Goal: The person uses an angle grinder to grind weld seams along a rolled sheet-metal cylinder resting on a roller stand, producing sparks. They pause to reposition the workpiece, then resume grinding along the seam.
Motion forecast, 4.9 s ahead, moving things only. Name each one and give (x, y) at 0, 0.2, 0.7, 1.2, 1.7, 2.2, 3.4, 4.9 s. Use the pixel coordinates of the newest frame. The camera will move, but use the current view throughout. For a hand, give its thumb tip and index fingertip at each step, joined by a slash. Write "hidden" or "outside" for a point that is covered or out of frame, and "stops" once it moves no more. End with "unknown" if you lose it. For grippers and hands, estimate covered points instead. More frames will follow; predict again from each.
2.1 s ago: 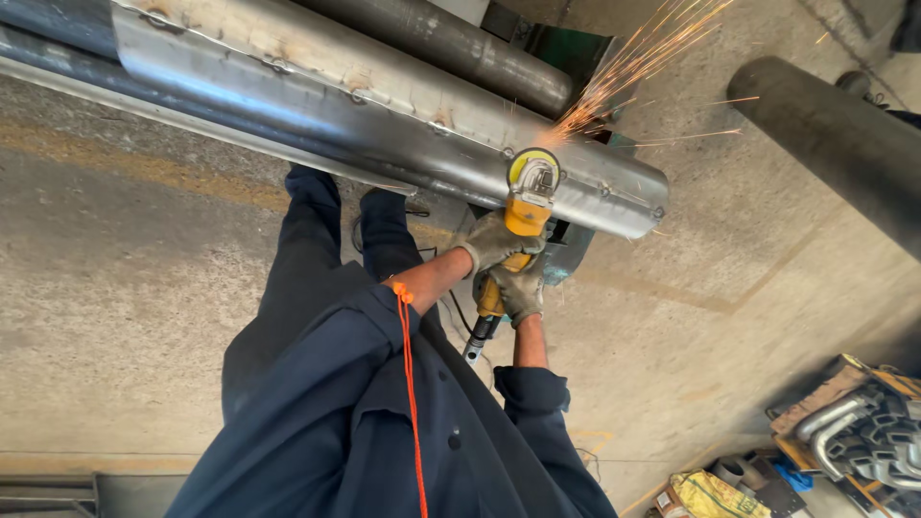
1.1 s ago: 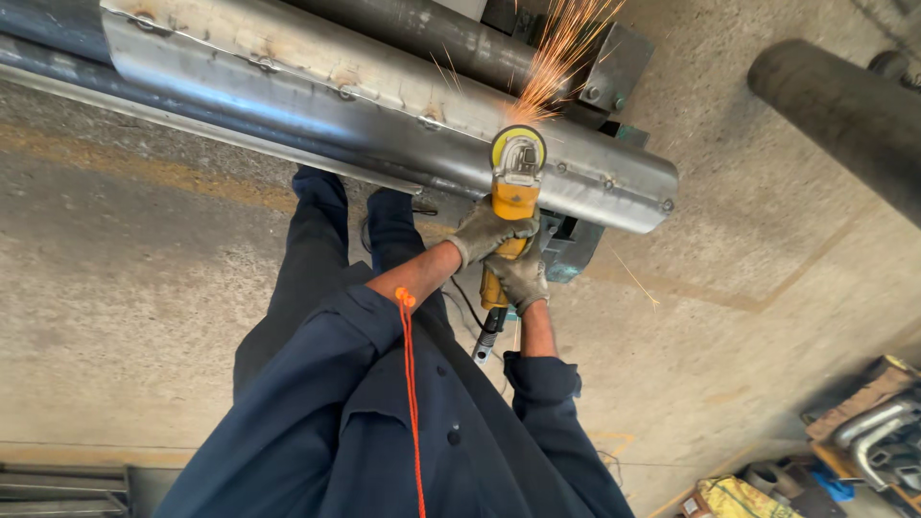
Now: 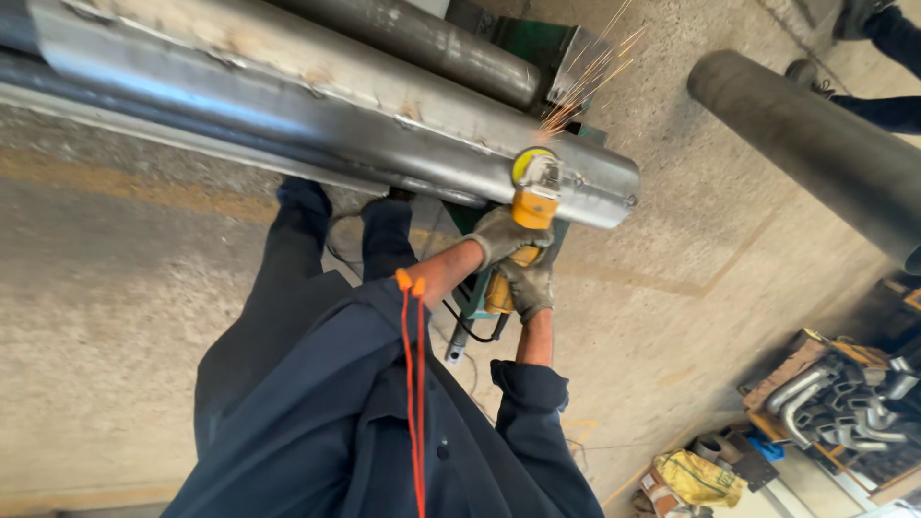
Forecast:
yellow angle grinder: (530, 223) (542, 229) (526, 222) (524, 223) (526, 220) (519, 231) (527, 226) (547, 241)
left hand: (549, 239)/(540, 223) (558, 245)/(551, 231) (549, 238)/(543, 224) (548, 241)/(540, 225) (549, 236)/(543, 221) (541, 247)/(538, 230) (551, 243)/(542, 227) (564, 259)/(560, 240)
right hand: (498, 257)/(531, 227) (508, 260)/(543, 231) (494, 254)/(524, 226) (491, 257)/(519, 226) (493, 255)/(522, 224) (488, 264)/(513, 236) (495, 260)/(520, 232) (512, 273)/(553, 240)

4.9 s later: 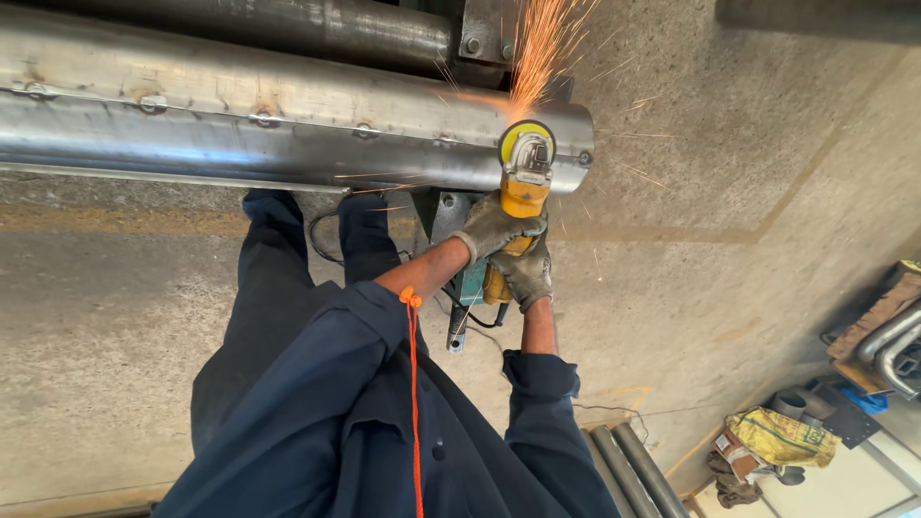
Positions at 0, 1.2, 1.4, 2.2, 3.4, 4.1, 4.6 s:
yellow angle grinder: (521, 210) (520, 223) (516, 209) (579, 224) (578, 216) (580, 224) (576, 229)
left hand: (540, 227)/(537, 206) (540, 241)/(540, 218) (537, 226)/(534, 205) (597, 244)/(598, 217) (601, 234)/(598, 214) (603, 241)/(598, 220) (595, 248)/(591, 225)
right hand: (485, 250)/(529, 207) (484, 261)/(522, 227) (480, 250)/(519, 217) (537, 249)/(591, 223) (538, 248)/(583, 217) (539, 255)/(586, 224) (534, 260)/(576, 232)

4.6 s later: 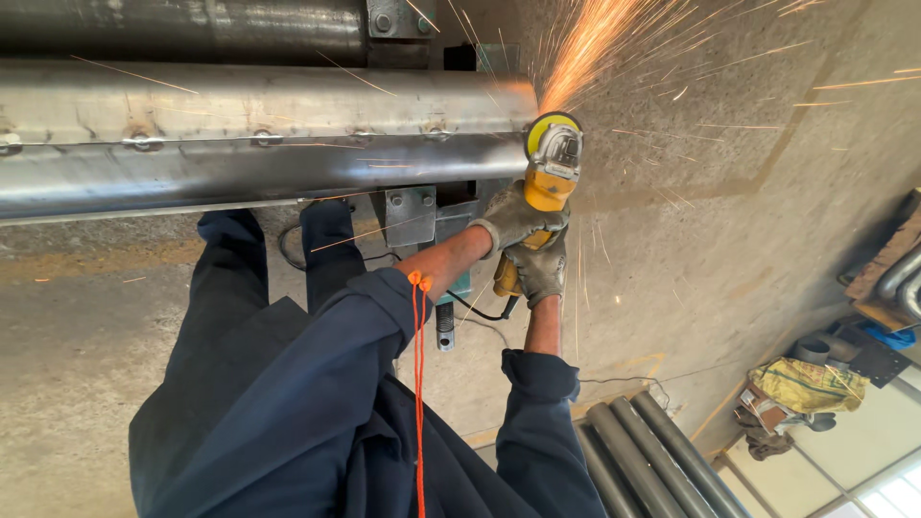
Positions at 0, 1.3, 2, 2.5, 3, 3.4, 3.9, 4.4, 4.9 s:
yellow angle grinder: (543, 204) (547, 207) (543, 192) (537, 193) (523, 189) (511, 186) (352, 203) (197, 190) (67, 207)
left hand: (562, 223)/(557, 198) (568, 225)/(566, 199) (568, 208)/(564, 186) (563, 206)/(561, 188) (548, 202)/(545, 185) (531, 198)/(526, 184) (370, 220)/(375, 189) (210, 212)/(231, 160) (76, 252)/(82, 177)
right hand: (503, 243)/(545, 207) (508, 244)/(557, 204) (508, 232)/(552, 190) (506, 236)/(550, 186) (495, 234)/(538, 179) (485, 233)/(525, 186) (353, 288)/(397, 211) (268, 314)/(289, 231) (230, 317)/(215, 226)

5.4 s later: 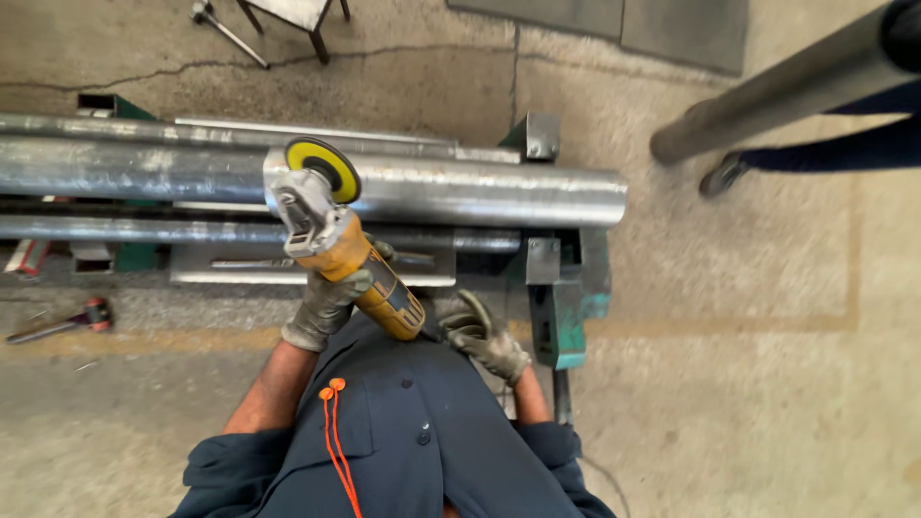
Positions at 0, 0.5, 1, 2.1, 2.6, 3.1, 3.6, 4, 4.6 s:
yellow angle grinder: (343, 255) (286, 260) (223, 277) (257, 248) (248, 257) (222, 261) (220, 266) (218, 265) (241, 261)
left hand: (368, 279)/(360, 239) (309, 281)/(308, 239) (248, 305)/(258, 255) (283, 275)/(276, 222) (273, 286)/(271, 230) (253, 298)/(262, 241) (246, 309)/(259, 250) (242, 315)/(260, 253) (264, 303)/(275, 247)
right hand: (451, 340)/(459, 291) (511, 328)/(540, 295) (355, 345)/(364, 293) (291, 320)/(283, 267) (284, 330)/(279, 274) (275, 337)/(284, 284) (269, 345)/(279, 286) (275, 342)/(279, 283) (281, 338)/(293, 288)

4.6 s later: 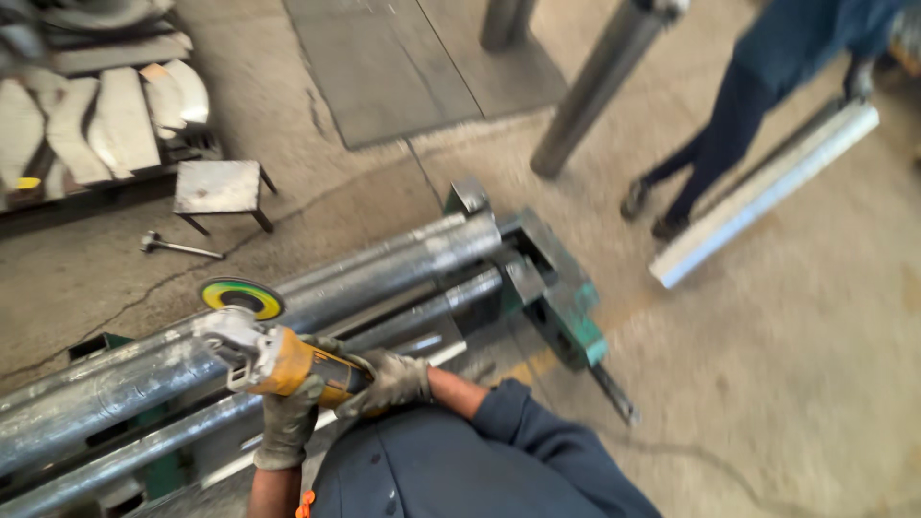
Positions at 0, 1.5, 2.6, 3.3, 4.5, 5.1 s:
yellow angle grinder: (286, 366) (300, 351) (285, 367) (271, 373) (292, 361) (292, 364)
left hand: (321, 382)/(309, 341) (327, 364)/(314, 329) (320, 381)/(299, 342) (310, 386)/(296, 348) (326, 377)/(304, 337) (332, 379)/(303, 336)

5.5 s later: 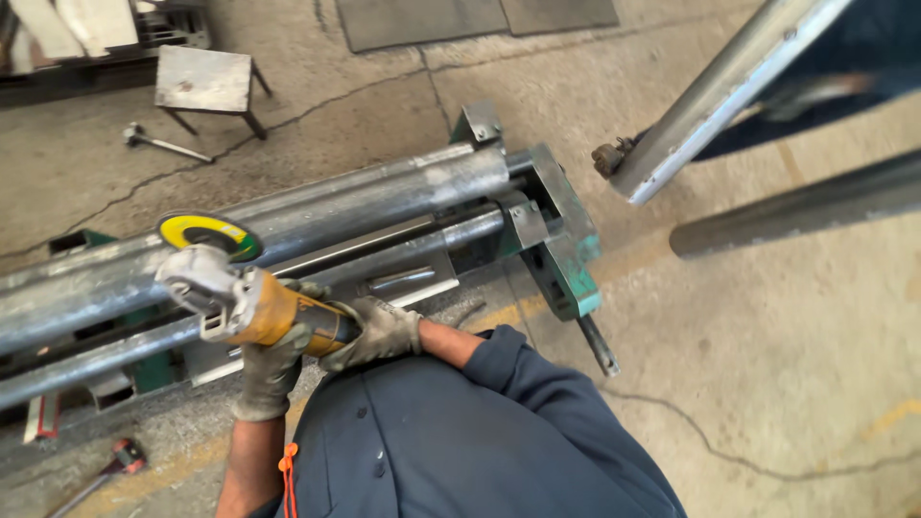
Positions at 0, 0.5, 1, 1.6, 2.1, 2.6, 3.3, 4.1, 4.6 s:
yellow angle grinder: (269, 312) (271, 309) (279, 311) (278, 313) (287, 308) (314, 303) (366, 300) (347, 288) (335, 277)
left hand: (310, 330)/(291, 288) (313, 328)/(295, 286) (320, 328)/(299, 286) (324, 332)/(300, 286) (325, 318)/(294, 284) (330, 302)/(325, 286) (364, 291)/(366, 288) (352, 279)/(353, 271) (339, 267)/(341, 262)
right hand: (330, 369)/(318, 343) (328, 371)/(318, 337) (335, 368)/(320, 336) (339, 367)/(316, 324) (352, 373)/(333, 326) (403, 367)/(371, 299) (439, 373)/(408, 342) (363, 321)/(359, 292) (350, 305)/(344, 281)

